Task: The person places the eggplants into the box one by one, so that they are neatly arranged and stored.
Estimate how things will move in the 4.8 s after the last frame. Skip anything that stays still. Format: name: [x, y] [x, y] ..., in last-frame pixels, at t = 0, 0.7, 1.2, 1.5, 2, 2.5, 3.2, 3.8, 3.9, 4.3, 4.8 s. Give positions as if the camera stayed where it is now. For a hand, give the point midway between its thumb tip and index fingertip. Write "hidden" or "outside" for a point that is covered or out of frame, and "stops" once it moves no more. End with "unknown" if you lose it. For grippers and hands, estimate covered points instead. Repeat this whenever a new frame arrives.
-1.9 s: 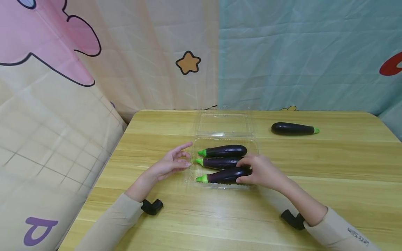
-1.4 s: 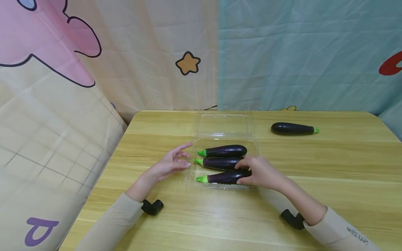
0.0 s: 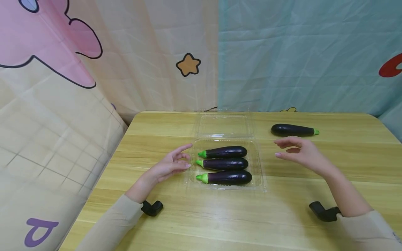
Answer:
right hand: [276, 149] [300, 139] [305, 134] [307, 132] [305, 129] [301, 129] [297, 128] [298, 130] [298, 130] [297, 131] [296, 134]

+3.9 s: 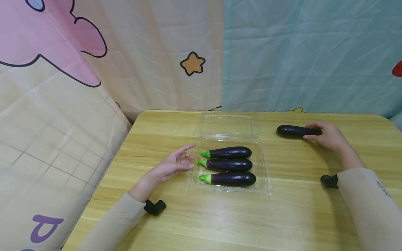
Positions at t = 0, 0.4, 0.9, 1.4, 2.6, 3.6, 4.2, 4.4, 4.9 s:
purple eggplant with green stem: [300, 132] [298, 132] [297, 135] [296, 136] [292, 136] [276, 142] [265, 145] [261, 147] [252, 148]
right hand: [305, 131] [304, 132] [302, 136] [302, 137] [299, 138] [282, 143] [270, 147] [267, 149] [256, 149]

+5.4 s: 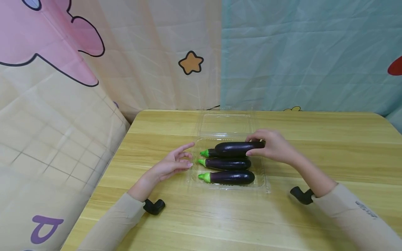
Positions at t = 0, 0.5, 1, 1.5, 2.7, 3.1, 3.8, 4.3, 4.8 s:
purple eggplant with green stem: [242, 149] [234, 151] [229, 152] [226, 153] stops
right hand: [246, 149] [237, 151] [231, 153] [227, 155] [226, 154] [229, 151] [245, 140] [256, 135] [263, 133]

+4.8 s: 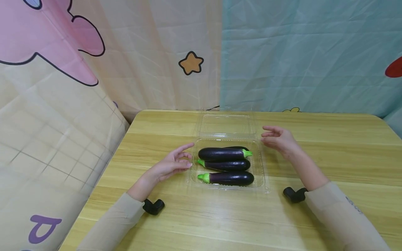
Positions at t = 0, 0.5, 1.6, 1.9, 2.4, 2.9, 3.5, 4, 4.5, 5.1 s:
right hand: [262, 133] [260, 134] [258, 133] [258, 133] [259, 135] [258, 137] [261, 141] [263, 144] [260, 141] [263, 141]

